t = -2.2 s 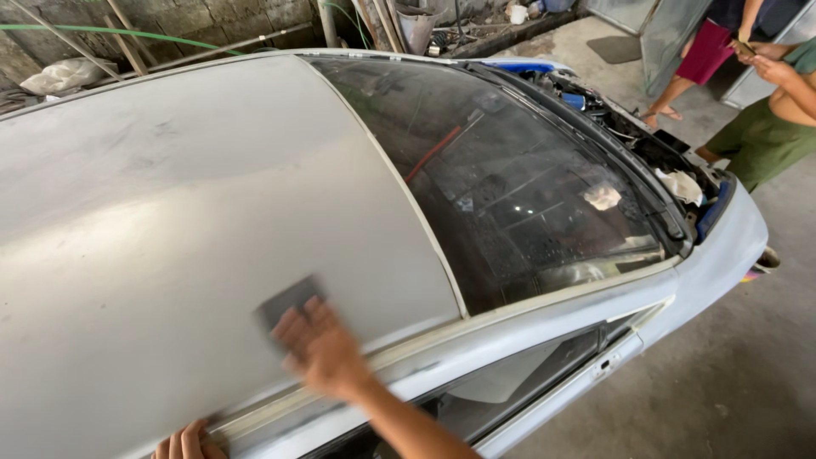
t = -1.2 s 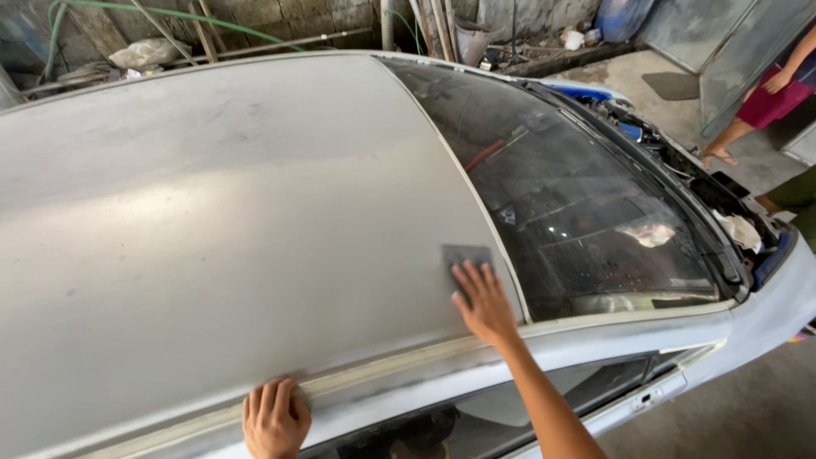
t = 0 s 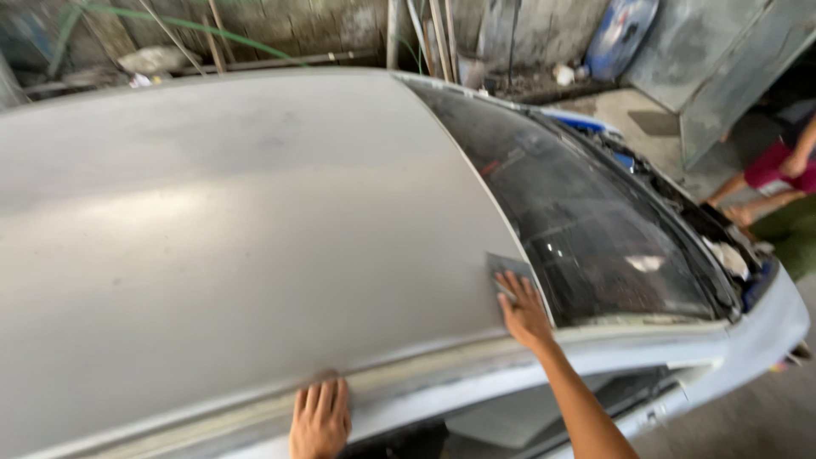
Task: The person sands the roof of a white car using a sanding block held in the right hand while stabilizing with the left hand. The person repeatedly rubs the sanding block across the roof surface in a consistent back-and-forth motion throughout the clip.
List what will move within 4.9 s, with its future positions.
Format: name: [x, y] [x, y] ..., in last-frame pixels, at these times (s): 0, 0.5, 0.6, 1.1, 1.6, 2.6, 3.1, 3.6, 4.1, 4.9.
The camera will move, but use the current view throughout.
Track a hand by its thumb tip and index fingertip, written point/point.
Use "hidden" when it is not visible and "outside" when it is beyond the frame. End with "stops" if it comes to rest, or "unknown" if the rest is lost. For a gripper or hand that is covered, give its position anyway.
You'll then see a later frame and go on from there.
dark gray sandpaper pad: [510, 279] [437, 305] [502, 279] [406, 310] [341, 334] [482, 254] [504, 272] [416, 293] [354, 327] [505, 267]
right hand: [487, 293]/[486, 269] [438, 336]/[433, 306] [481, 299]/[482, 272] [412, 341]/[401, 314] [354, 365]/[342, 336] [452, 273]/[456, 252] [482, 286]/[483, 264] [417, 325]/[409, 299] [369, 360]/[357, 333] [479, 286]/[480, 261]

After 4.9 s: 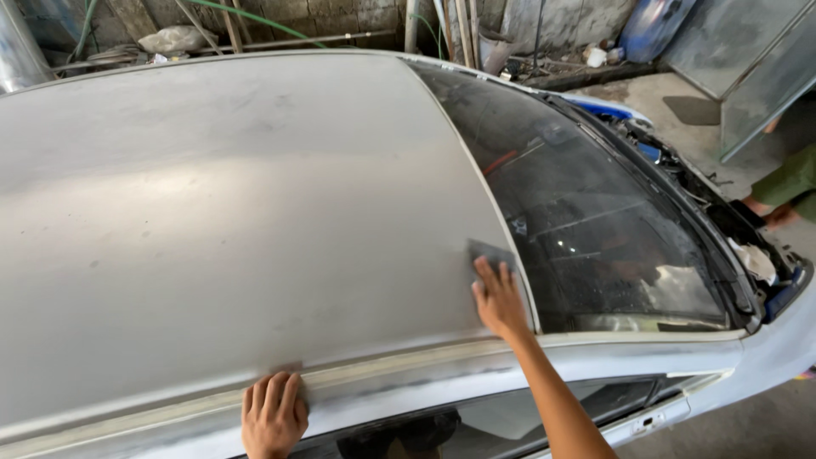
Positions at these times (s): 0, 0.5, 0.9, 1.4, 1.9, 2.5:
dark gray sandpaper pad: [491, 265] [429, 295] [323, 351] [488, 276] [400, 302] [430, 301]
right hand: [462, 284]/[465, 257] [422, 329]/[419, 299] [342, 386]/[326, 347] [483, 291]/[485, 268] [401, 336]/[389, 307] [426, 337]/[415, 309]

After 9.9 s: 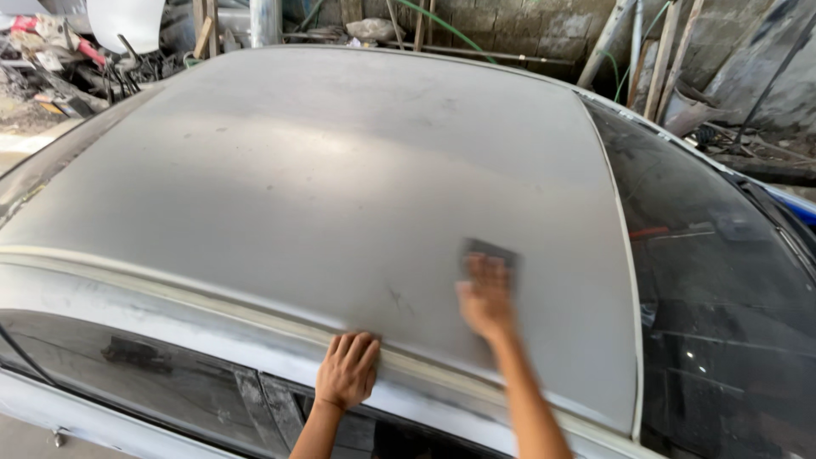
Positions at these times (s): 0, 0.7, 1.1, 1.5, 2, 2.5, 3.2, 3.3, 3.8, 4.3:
dark gray sandpaper pad: [490, 265] [509, 258] [543, 327] [429, 286] [538, 258] [593, 293] [601, 288] [546, 280] [610, 293] [615, 333]
left hand: [372, 365]/[374, 341] [374, 366]/[376, 343] [375, 368]/[378, 346] [372, 366]/[376, 343] [368, 366]/[372, 344] [369, 367]/[374, 344] [366, 363]/[375, 342] [367, 362]/[375, 341] [365, 360]/[374, 339] [383, 340]/[379, 329]
right hand: [457, 285]/[468, 254] [475, 266]/[489, 242] [526, 350]/[528, 317] [418, 315]/[418, 281] [508, 271]/[520, 243] [561, 301]/[569, 278] [568, 296]/[580, 271] [517, 299]/[524, 269] [584, 303]/[592, 275] [588, 352]/[594, 319]

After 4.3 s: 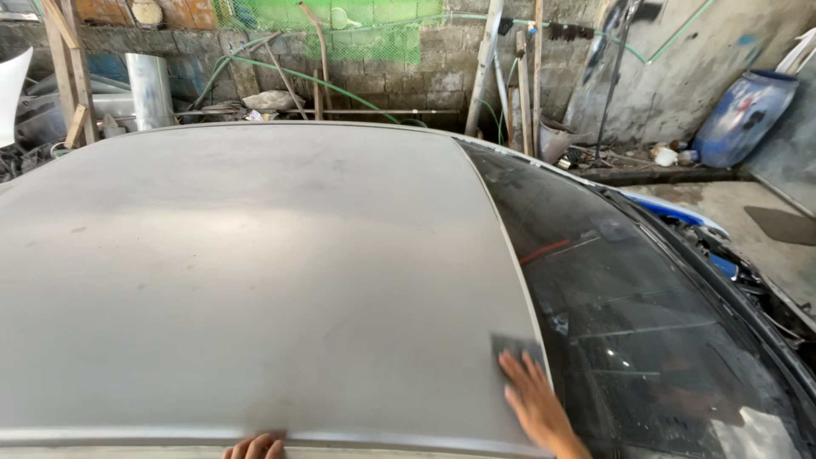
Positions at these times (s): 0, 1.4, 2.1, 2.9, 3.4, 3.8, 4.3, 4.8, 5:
dark gray sandpaper pad: [518, 360] [465, 296] [420, 308] [341, 388] [421, 315] [516, 354] [458, 393] [445, 345] [458, 341]
left hand: [289, 434]/[282, 422] [279, 450]/[279, 430] outside/[275, 445] outside/[280, 438] outside/[287, 438] outside/[280, 436] outside/[277, 434] outside/[275, 438] outside/[275, 442]
right hand: [499, 386]/[497, 350] [436, 308]/[445, 285] [399, 329]/[403, 300] [330, 434]/[324, 397] [396, 339]/[401, 311] [491, 368]/[495, 340] [448, 429]/[441, 391] [430, 367]/[425, 343] [465, 357]/[454, 337]

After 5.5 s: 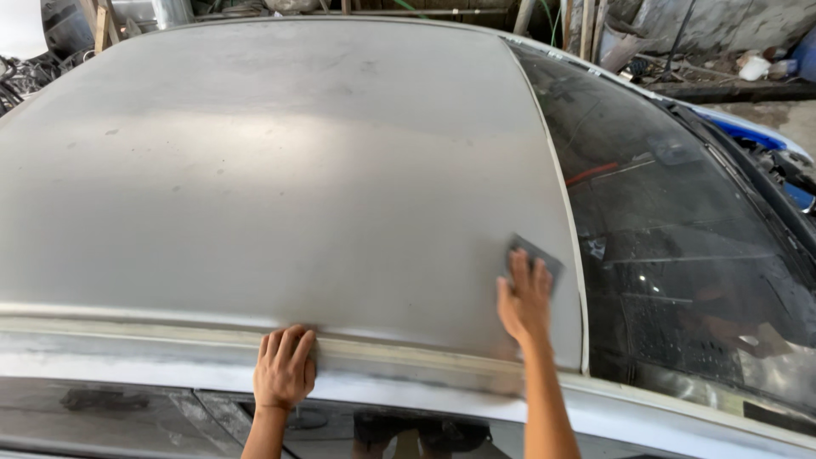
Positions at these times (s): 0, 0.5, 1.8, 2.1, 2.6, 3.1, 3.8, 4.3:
dark gray sandpaper pad: [533, 264] [488, 275] [370, 282] [590, 306] [577, 311] [505, 291] [644, 326] [656, 401]
left hand: [306, 356]/[311, 333] [304, 352]/[309, 329] [303, 354]/[307, 329] [301, 353]/[308, 332] [300, 355]/[307, 334] [301, 353]/[308, 331] [298, 356]/[306, 335] [290, 358]/[300, 337]
right hand: [498, 280]/[512, 253] [457, 303]/[464, 266] [355, 310]/[357, 274] [595, 317]/[603, 293] [588, 321]/[581, 313] [477, 320]/[481, 286] [678, 349]/[671, 345] [681, 427]/[682, 421]

